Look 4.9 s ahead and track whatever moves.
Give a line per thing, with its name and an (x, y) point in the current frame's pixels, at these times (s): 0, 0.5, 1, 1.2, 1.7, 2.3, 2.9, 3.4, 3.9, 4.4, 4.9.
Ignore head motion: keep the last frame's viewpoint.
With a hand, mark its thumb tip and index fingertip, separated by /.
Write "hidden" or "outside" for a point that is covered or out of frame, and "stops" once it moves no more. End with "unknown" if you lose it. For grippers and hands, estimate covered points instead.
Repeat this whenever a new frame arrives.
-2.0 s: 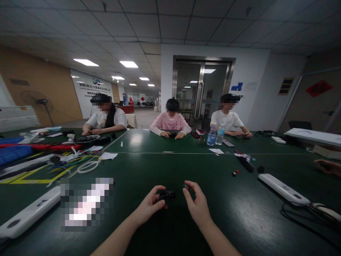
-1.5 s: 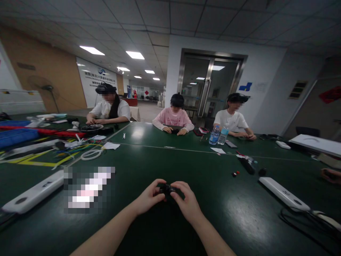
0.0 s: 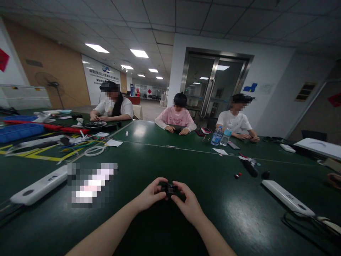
tiny metal piece: (171, 189) (171, 188) (170, 188) (171, 188) (171, 189) (171, 192) (171, 191) (174, 188) (187, 181) (198, 177) (198, 178)
right hand: (174, 197)/(172, 182) (176, 194)/(174, 184) (175, 194)/(173, 184) (175, 194)/(172, 184) (174, 195)/(171, 184) (173, 197)/(170, 189) (173, 197)/(171, 191) (176, 192)/(174, 188) (186, 184)/(185, 178) (198, 180)/(198, 173) (197, 180)/(197, 174)

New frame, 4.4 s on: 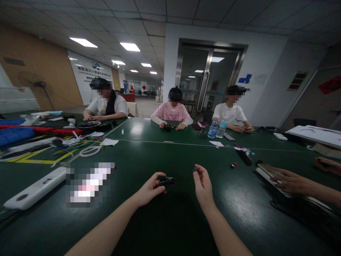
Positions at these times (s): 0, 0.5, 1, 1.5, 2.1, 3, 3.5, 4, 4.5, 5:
tiny metal piece: (194, 169) (195, 170) (185, 174) (170, 182) (169, 184) stops
right hand: (195, 172)/(195, 166) (194, 173)/(194, 166) (184, 177)/(184, 173) (172, 187)/(170, 180) (171, 191)/(169, 180) (172, 193)/(171, 180) (172, 192)/(170, 180) (172, 191)/(170, 181) (172, 191)/(169, 183) (169, 195)/(167, 185)

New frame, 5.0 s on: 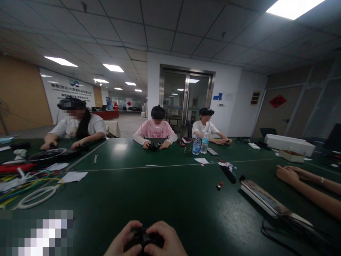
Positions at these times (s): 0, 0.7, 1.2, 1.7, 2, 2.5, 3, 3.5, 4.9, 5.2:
tiny metal piece: (147, 239) (149, 233) (150, 236) (159, 224) (172, 208) (175, 206) (159, 227) (149, 237) stops
right hand: (146, 254)/(145, 237) (149, 241)/(148, 232) (149, 246)/(148, 238) (158, 228)/(158, 222) (172, 213)/(171, 204) (174, 211)/(175, 203) (159, 232)/(157, 225) (149, 245)/(147, 234) stops

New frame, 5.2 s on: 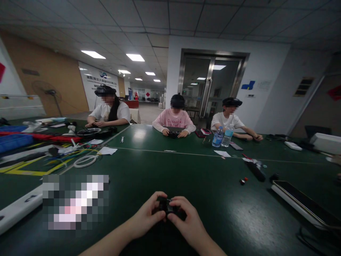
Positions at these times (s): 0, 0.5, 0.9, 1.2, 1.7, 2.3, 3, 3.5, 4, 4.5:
tiny metal piece: (170, 208) (170, 209) (175, 205) (184, 196) (192, 189) (186, 196) (171, 207) (169, 205) (170, 207) (171, 210)
right hand: (171, 216)/(169, 208) (171, 216)/(168, 208) (175, 208)/(173, 203) (183, 200)/(182, 192) (192, 194)/(192, 184) (185, 200)/(184, 192) (170, 214)/(169, 205) (174, 214)/(170, 199) (173, 216)/(170, 204) (171, 215)/(169, 208)

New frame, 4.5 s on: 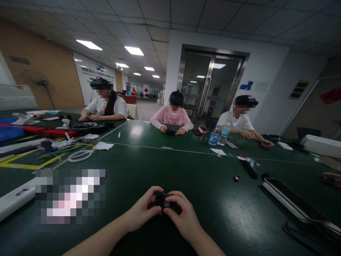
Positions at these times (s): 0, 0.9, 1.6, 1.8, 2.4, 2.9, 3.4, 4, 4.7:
tiny metal piece: (167, 204) (167, 204) (174, 195) (181, 190) (190, 186) (183, 189) (172, 197) (167, 202) (165, 200)
left hand: (162, 209)/(164, 192) (161, 209)/(164, 192) (161, 203)/(162, 190) (161, 203)/(162, 190) (159, 202)/(160, 189) (160, 203)/(161, 190) (160, 204)/(161, 191) (161, 205)/(162, 192) (161, 207)/(162, 190)
right hand: (167, 209)/(164, 202) (167, 209)/(165, 203) (174, 199)/(173, 193) (180, 194)/(179, 186) (189, 190)/(190, 181) (182, 193)/(181, 184) (172, 202)/(170, 194) (167, 208)/(164, 199) (169, 207)/(167, 193)

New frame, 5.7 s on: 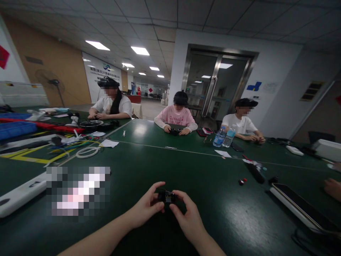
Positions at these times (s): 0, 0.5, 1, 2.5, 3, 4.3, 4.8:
left hand: (164, 204)/(165, 185) (164, 203)/(165, 189) (165, 203)/(165, 187) (164, 206)/(166, 192) stops
right hand: (173, 206)/(172, 192) (173, 205)/(171, 193) (173, 206)/(171, 193) (170, 210)/(168, 202) stops

